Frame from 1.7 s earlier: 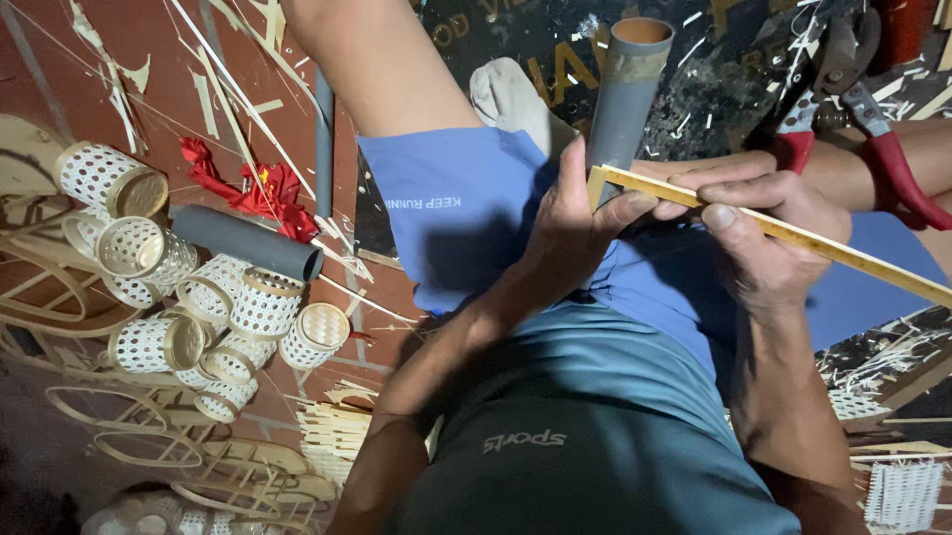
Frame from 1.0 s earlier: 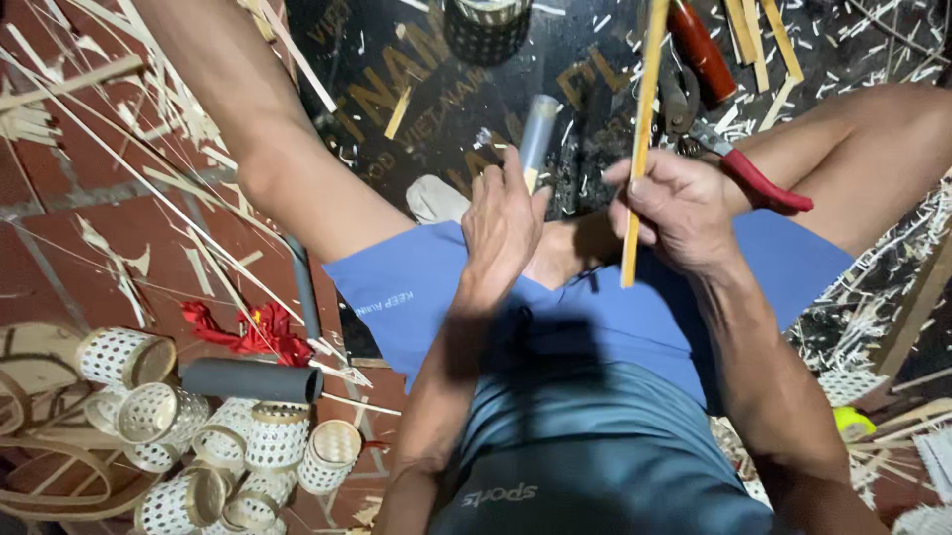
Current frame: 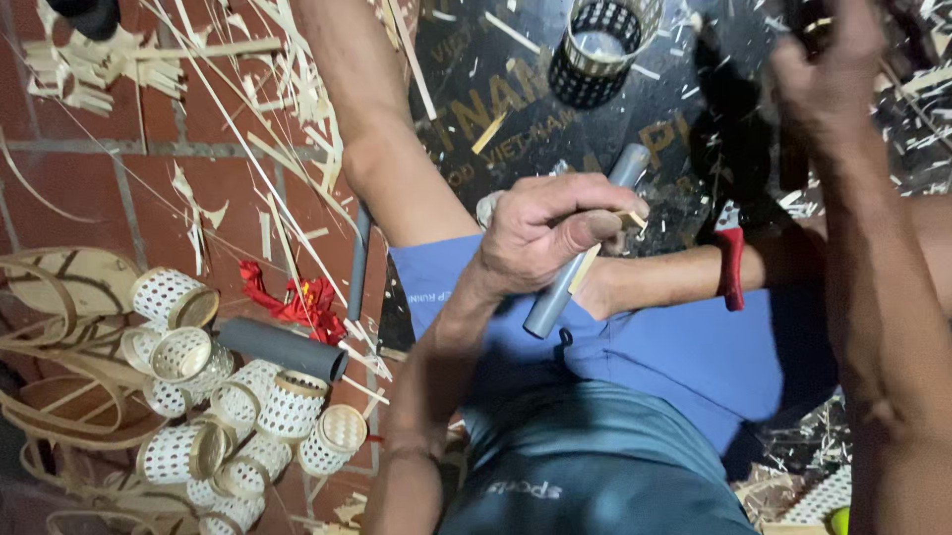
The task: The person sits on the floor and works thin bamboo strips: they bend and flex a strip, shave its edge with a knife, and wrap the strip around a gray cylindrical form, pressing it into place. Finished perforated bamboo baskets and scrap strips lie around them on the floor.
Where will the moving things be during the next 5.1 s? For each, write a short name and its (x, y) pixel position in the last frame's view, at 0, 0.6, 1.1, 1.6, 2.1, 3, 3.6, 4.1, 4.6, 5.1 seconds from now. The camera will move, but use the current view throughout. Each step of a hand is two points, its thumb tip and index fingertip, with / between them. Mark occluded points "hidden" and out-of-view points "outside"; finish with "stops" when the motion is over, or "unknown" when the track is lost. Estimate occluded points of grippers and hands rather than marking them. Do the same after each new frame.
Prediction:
knife with red-brown handle: (727, 217) (663, 320) (642, 327) (631, 333) (581, 323) (542, 235) (421, 192) (501, 231) (540, 302) (539, 305)
thin bamboo strip: (625, 218) (535, 218) (520, 221) (508, 230) (462, 256) (397, 221) (272, 284) (418, 233) (406, 258) (403, 258)
left hand: (611, 227)/(634, 207) (602, 266)/(610, 253) (589, 274)/(599, 257) (580, 284)/(589, 264) (547, 292)/(544, 287) (259, 281)/(230, 261) (120, 398)/(99, 390) (416, 243)/(422, 218) (463, 266)/(466, 244) (466, 268)/(467, 249)
right hand: (777, 28)/outside (704, 307)/(643, 331) (676, 313)/(607, 316) (665, 316)/(612, 342) (598, 306)/(563, 313) (573, 172)/(556, 214) (404, 143)/(404, 159) (514, 195)/(480, 150) (554, 272)/(528, 302) (553, 274)/(535, 308)

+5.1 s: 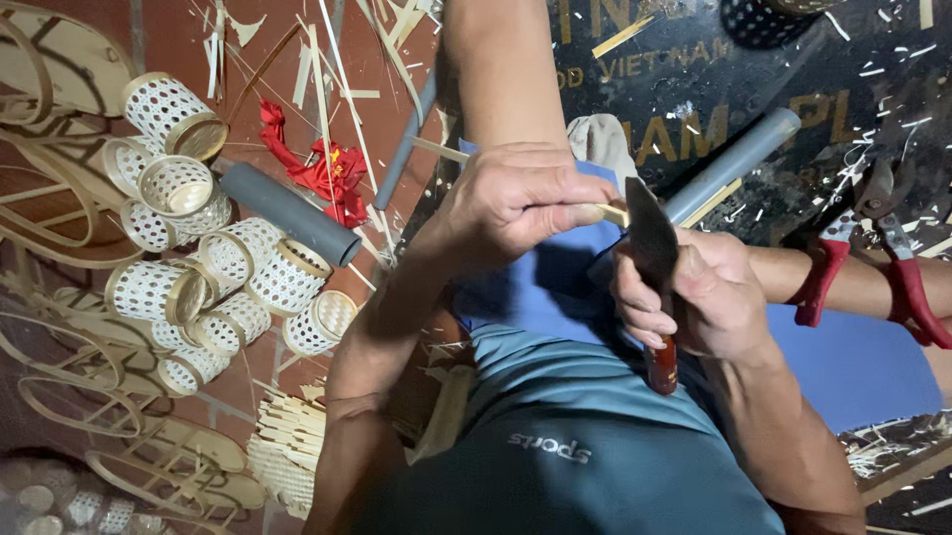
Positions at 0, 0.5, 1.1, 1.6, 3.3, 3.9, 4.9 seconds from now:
gray pipe form with taped end: (699, 193) (699, 193) (699, 193) (699, 193) (699, 193) (699, 193) (722, 219)
knife with red-brown handle: (656, 282) (640, 286) (644, 289) (633, 298) hidden outside hidden
thin bamboo strip: (521, 178) (528, 200) (518, 194) (507, 191) (535, 173) (832, 164) (843, 297)
left hand: (595, 216)/(606, 194) (587, 225)/(595, 216) (578, 227)/(589, 209) (575, 239)/(583, 225) (343, 111)/(398, 122) (762, 66)/(758, 15) (712, 279)/(711, 229)
right hand: (699, 257)/(636, 281) (652, 272)/(624, 223) (679, 261)/(630, 300) (667, 271)/(616, 280) outside (811, 207)/(814, 209) (792, 271)/(769, 269)

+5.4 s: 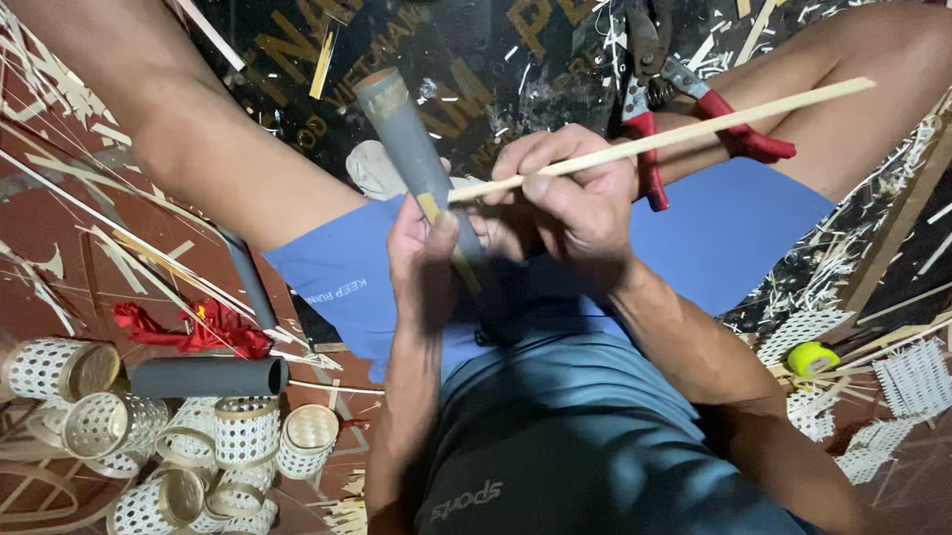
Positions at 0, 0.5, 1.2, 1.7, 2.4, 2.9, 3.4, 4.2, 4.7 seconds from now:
gray pipe form with taped end: (428, 190) (426, 191) (452, 168) (444, 166) (451, 186) (449, 211) (559, 271) (378, 90) (468, 164)
thin bamboo strip: (662, 140) (673, 150) (585, 140) (588, 169) (578, 241) (570, 202) (430, 161) (434, 144) (543, 210)
left hand: (447, 219)/(448, 171) (446, 231)/(452, 172) (482, 210)/(467, 157) (429, 184)/(465, 175) (403, 189)/(477, 195) (410, 220)/(483, 237) (482, 292)/(544, 271) (428, 83)/(345, 8) (472, 216)/(476, 162)
right hand: (533, 175)/(528, 177) (538, 191)/(535, 180) (534, 160)/(524, 164) (517, 174)/(504, 172) (575, 249)/(567, 226) (670, 142)/(660, 154) (425, 187)/(404, 232) (460, 245)/(456, 188) (668, 238)/(656, 210)

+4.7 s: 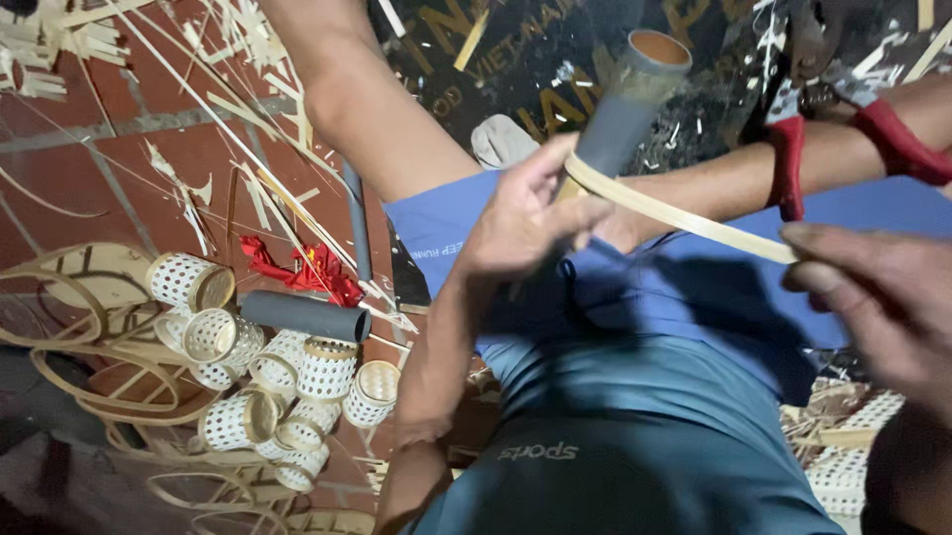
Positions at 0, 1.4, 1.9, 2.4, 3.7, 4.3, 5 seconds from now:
gray pipe form with taped end: (599, 156) (622, 121) (642, 270) (584, 191) (572, 153) (568, 145) (562, 112)
thin bamboo strip: (669, 214) (615, 131) (586, 165) (558, 197) outside hidden hidden
left hand: (600, 206)/(607, 155) (618, 177)/(580, 96) (602, 265)/(629, 203) (598, 198)/(592, 188) (608, 117)/(564, 73) (588, 115)/(581, 77) (600, 170)/(568, 99)
right hand: (807, 266)/(797, 234) (640, 158)/(658, 42) (617, 319)/(557, 283) (611, 169)/(610, 104) outside outside (844, 58)/(828, 86)

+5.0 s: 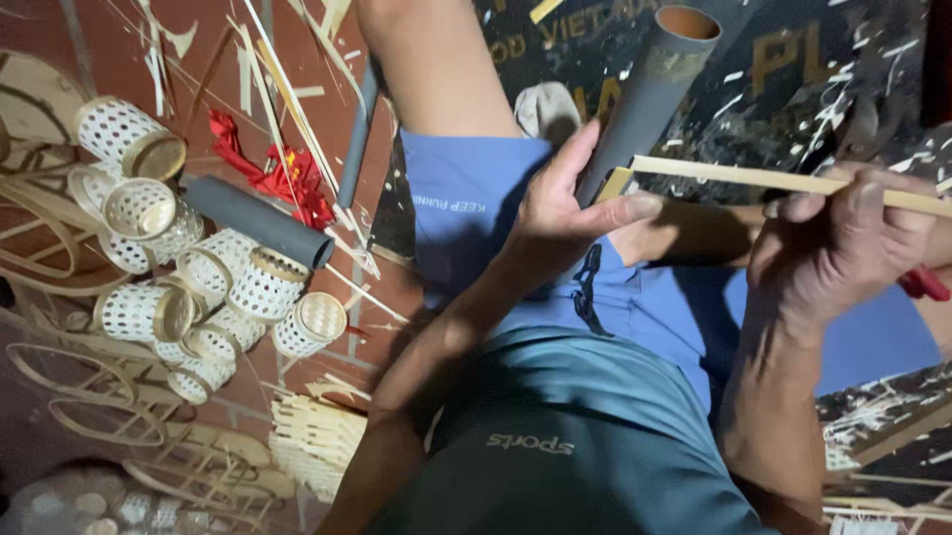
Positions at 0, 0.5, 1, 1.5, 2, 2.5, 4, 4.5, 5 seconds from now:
gray pipe form with taped end: (625, 134) (604, 145) (633, 140) (680, 183) stops
knife with red-brown handle: outside outside outside outside outside outside (742, 273) (688, 295) (666, 305)
thin bamboo strip: (788, 181) (789, 192) (922, 202) (796, 169) (683, 145) (694, 127) (555, 138) (541, 154) (517, 164)
left hand: (647, 207)/(634, 122) (624, 187)/(609, 128) (618, 184)/(611, 131) (652, 155)/(675, 117) (694, 123)/(725, 102) (654, 156)/(707, 114) (611, 212)/(645, 170) (627, 233)/(647, 212) (628, 276)/(640, 249)
right hand: (877, 187)/(850, 203) outside/(914, 215) (908, 205)/(915, 188) (739, 207)/(727, 170) (898, 15)/outside outside (819, 294)/(730, 167) (742, 310)/(646, 267) (697, 322)/(629, 291)

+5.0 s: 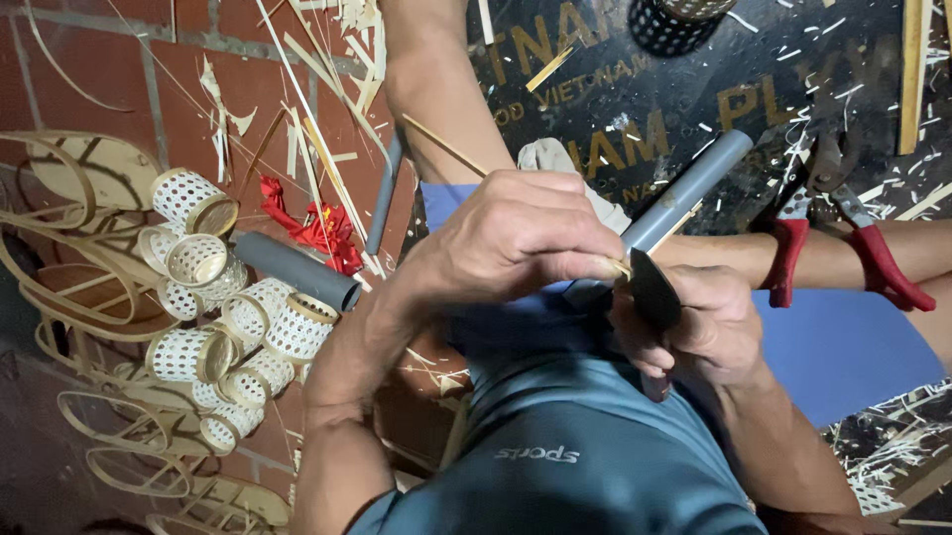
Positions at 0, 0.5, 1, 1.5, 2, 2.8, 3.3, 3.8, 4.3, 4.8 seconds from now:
knife with red-brown handle: (654, 315) (610, 310) (541, 322) (569, 239) (601, 214) (495, 94) (675, 121) (694, 143) (711, 162) (726, 178)
thin bamboo strip: (513, 193) (488, 226) (422, 271) (353, 229) (440, 191) (433, 133) (638, 121) (275, 62) (281, 7) hidden
thin bamboo strip: hidden hidden hidden hidden hidden hidden hidden hidden outside (631, 61)
left hand: (609, 279)/(617, 257) (576, 272)/(579, 264) (483, 275)/(450, 228) (208, 296)/(273, 279) (307, 251)/(357, 257) (464, 184)/(488, 179) (592, 198)/(597, 201) (320, 147)/(321, 148) (375, 108)/(359, 93) outside
right hand: (681, 326)/(623, 307) (621, 314)/(608, 274) (539, 265)/(515, 300) (559, 154)/(542, 201) (601, 129)/(589, 165) (458, 97)/(462, 62) (656, 42)/(647, 20) unknown

